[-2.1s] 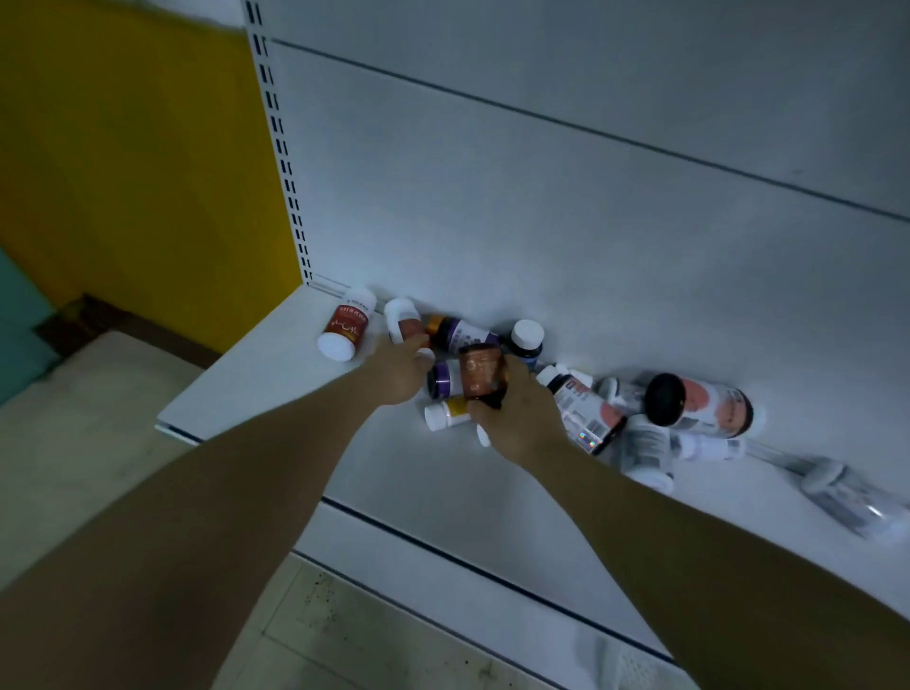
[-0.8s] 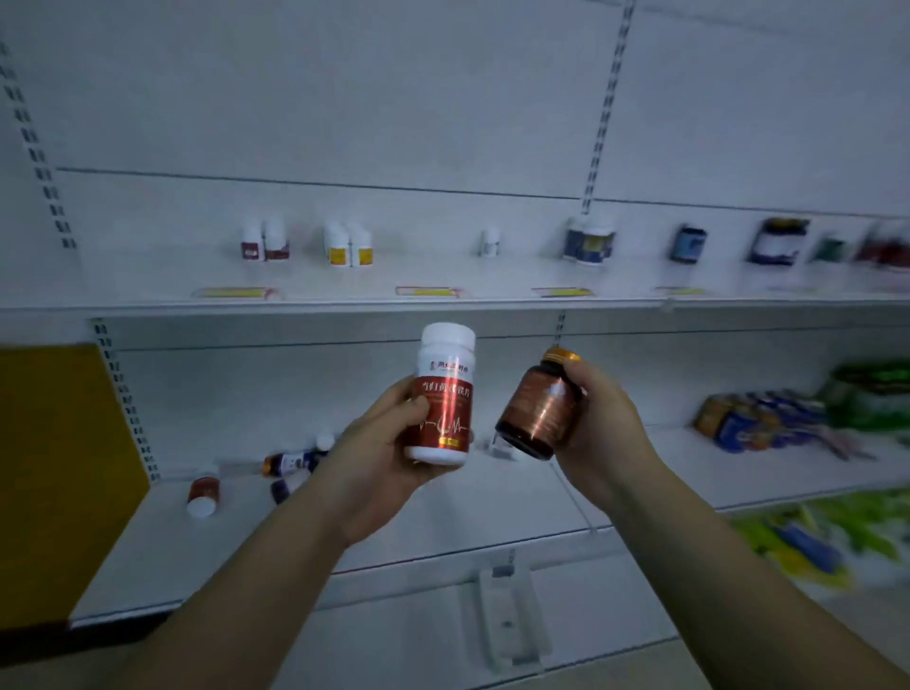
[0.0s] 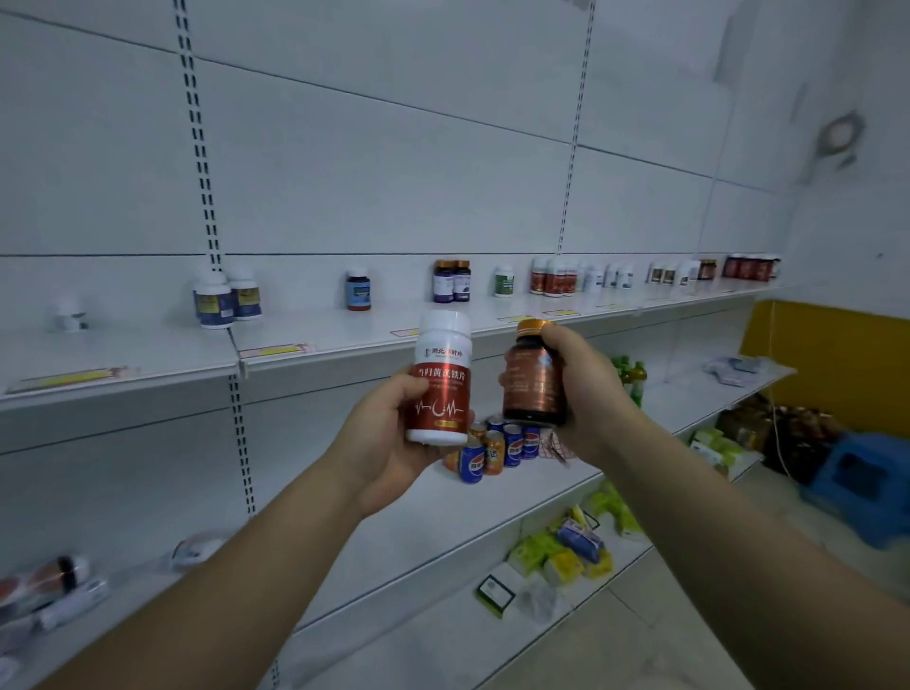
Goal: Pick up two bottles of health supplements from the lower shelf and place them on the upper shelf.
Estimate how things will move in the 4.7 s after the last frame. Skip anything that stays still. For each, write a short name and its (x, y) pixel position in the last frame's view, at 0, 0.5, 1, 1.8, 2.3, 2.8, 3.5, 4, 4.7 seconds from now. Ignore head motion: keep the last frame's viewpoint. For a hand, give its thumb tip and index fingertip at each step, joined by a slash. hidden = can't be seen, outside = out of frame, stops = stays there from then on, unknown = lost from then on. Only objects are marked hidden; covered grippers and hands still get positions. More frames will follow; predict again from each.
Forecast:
white bottle with red label: (441, 380) (552, 306) (613, 286) (562, 283) (569, 279) stops
brown bottle with orange cap: (533, 373) (607, 316) (658, 289) (609, 278) (639, 270) (711, 268) (778, 273) (745, 268) (738, 267)
left hand: (432, 390)/(453, 369) (557, 309)/(554, 295) (626, 291)/(613, 274) (577, 287)/(570, 270) (592, 271)/(577, 249) (702, 283)/(680, 271) (776, 280)/(758, 271) (738, 283)/(716, 281) (733, 285)/(711, 281)
right hand: (530, 328)/(520, 339) (602, 288)/(600, 295) (652, 271)/(649, 273) (589, 270)/(587, 269) (604, 264)/(603, 263) (694, 260)/(694, 259) (771, 263)/(769, 263) (729, 265)/(732, 263) (717, 266)/(709, 266)

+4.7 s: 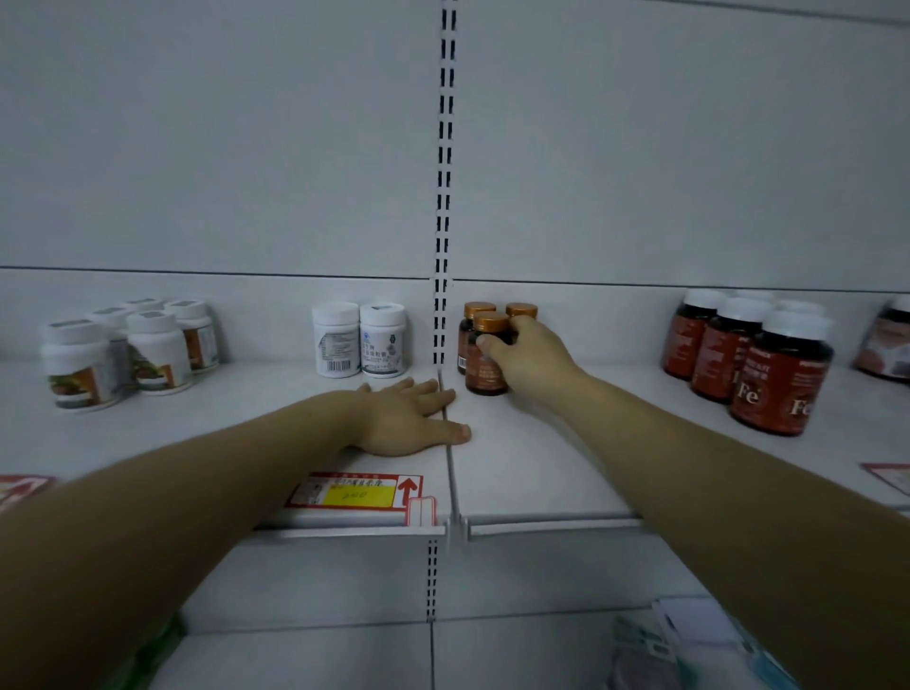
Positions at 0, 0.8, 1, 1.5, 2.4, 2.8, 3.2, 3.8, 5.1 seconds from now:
left hand: (469, 430)/(454, 389) outside outside unknown
right hand: (478, 333)/(494, 328) (14, 301)/(97, 259) outside unknown

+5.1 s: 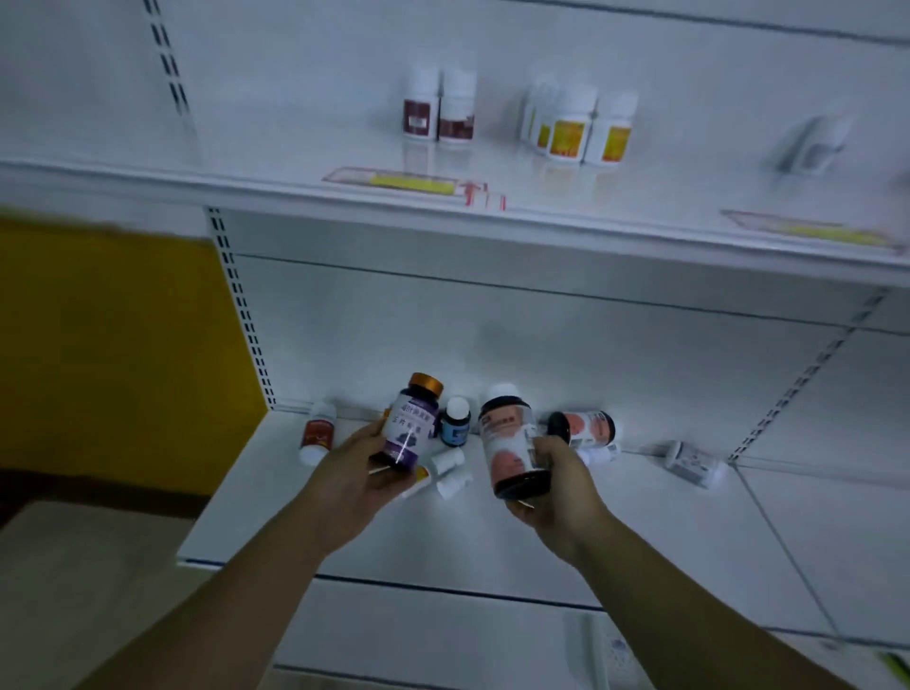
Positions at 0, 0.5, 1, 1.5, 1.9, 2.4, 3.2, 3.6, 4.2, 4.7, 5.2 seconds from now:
purple bottle with gold cap: (408, 424) (561, 441) outside outside hidden outside outside outside outside hidden hidden
dark bottle with pink label and white cap: (512, 444) (736, 476) outside outside hidden hidden outside outside outside hidden hidden
left hand: (391, 438)/(402, 423) (537, 481)/(557, 411) outside outside outside outside outside outside outside unknown
right hand: (524, 446)/(511, 446) (769, 503)/(669, 455) outside outside unknown

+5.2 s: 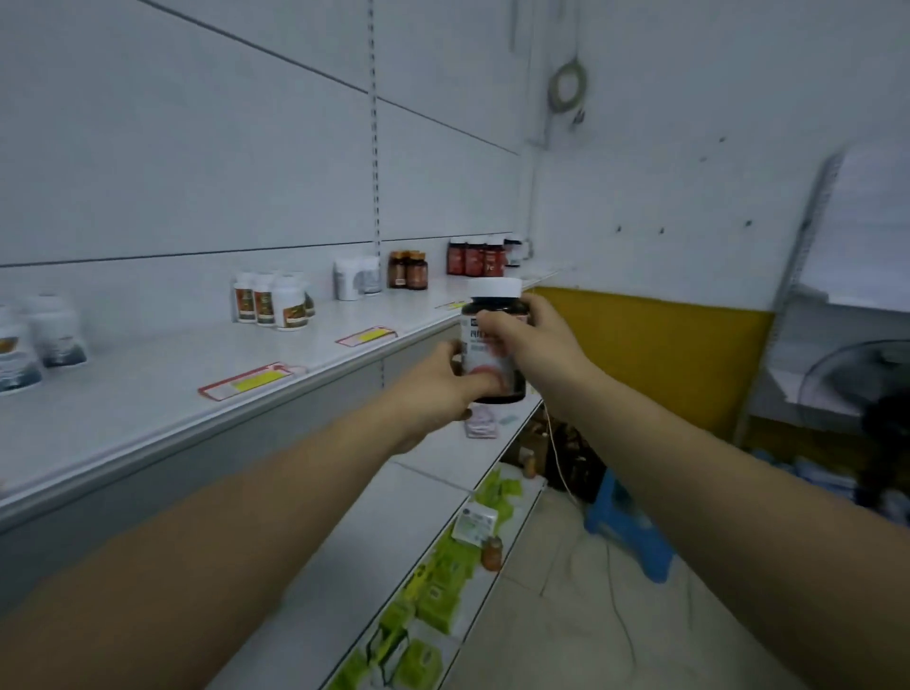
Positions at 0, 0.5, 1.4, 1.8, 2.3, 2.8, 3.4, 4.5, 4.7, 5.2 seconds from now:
dark bottle with pink label and white cap: (493, 341) (544, 271) (557, 249) (550, 248) (547, 244) (542, 243) (561, 230) hidden hidden hidden
left hand: (511, 379)/(489, 345) (548, 287)/(536, 273) (550, 267)/(533, 263) (543, 267)/(517, 268) (539, 269)/(517, 267) (539, 269)/(517, 267) (526, 249)/(506, 237) (347, 415)/(265, 412) (173, 547)/outside unknown
right hand: (475, 314)/(490, 299) (536, 255)/(544, 248) (548, 244)/(552, 238) (536, 248)/(538, 241) (526, 250)/(522, 240) (520, 250)/(517, 241) (511, 217)/(496, 203) (269, 360)/(154, 336) outside unknown

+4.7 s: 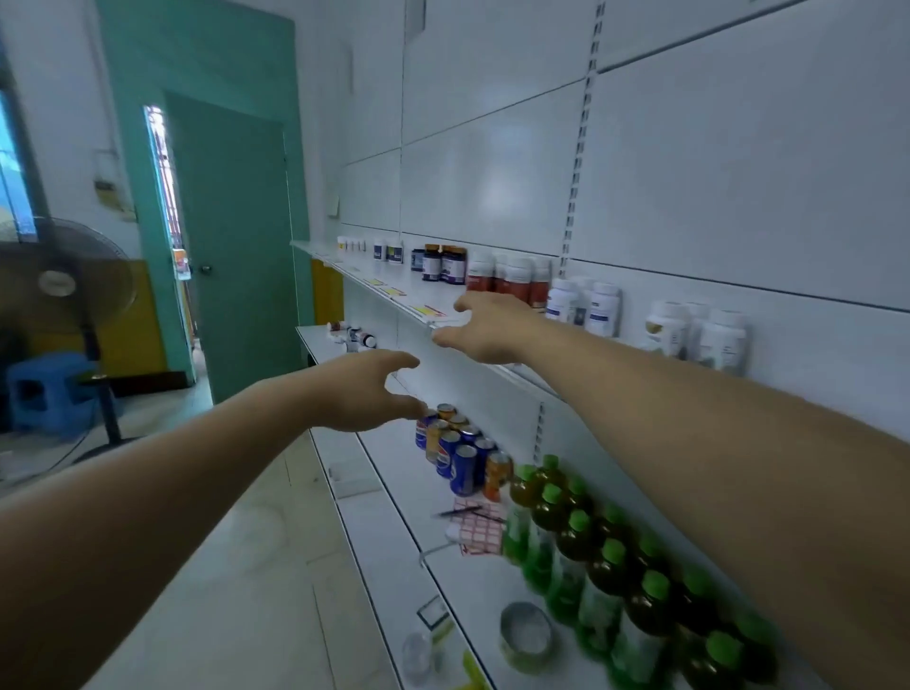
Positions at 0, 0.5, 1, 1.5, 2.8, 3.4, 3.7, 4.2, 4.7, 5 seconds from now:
dark bottle with pink label and white cap: (364, 339) (364, 339) (364, 339) (364, 339) (364, 339) (364, 338) (379, 350) (363, 331) (312, 301) (302, 287)
white bottle with blue logo: hidden hidden hidden (351, 347) (351, 347) (352, 347) (362, 358) (353, 341) (317, 306) (309, 283)
left hand: (428, 405)/(422, 355) (333, 321)/(338, 302) (327, 277)/(332, 266) (315, 262)/(325, 254) (286, 285)/(298, 285) (330, 330)/(342, 331) (347, 339)/(352, 345) (334, 326)/(342, 326) (298, 289)/(304, 287) (284, 267)/(293, 262)
right hand: (429, 330)/(454, 301) (331, 275)/(353, 262) (331, 251)/(348, 243) (323, 246)/(341, 241) (288, 257)/(301, 253) (342, 326)/(353, 325) (360, 343)/(372, 331) (341, 320)/(351, 315) (295, 282)/(302, 276) (286, 263)/(292, 263)

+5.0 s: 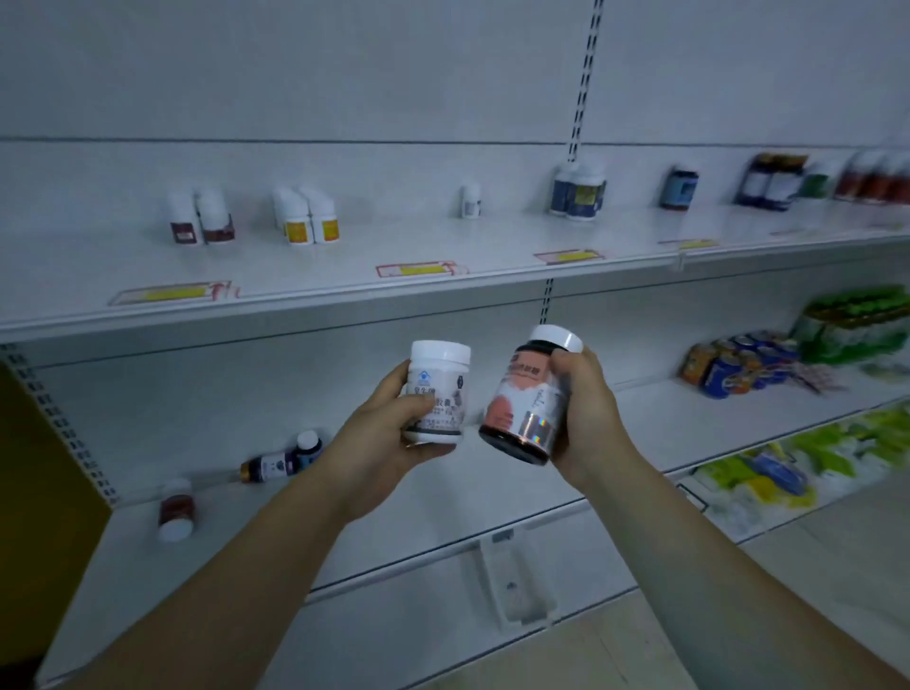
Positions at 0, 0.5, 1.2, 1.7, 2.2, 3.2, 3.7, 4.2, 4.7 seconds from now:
dark bottle with pink label and white cap: (530, 396) outside outside outside outside outside outside outside outside
white bottle with blue logo: (435, 391) (825, 266) outside outside outside outside outside outside outside
left hand: (428, 403)/(436, 360) (876, 284)/(909, 227) outside outside outside outside outside outside outside
right hand: (541, 359)/(535, 345) outside outside outside outside outside outside outside outside

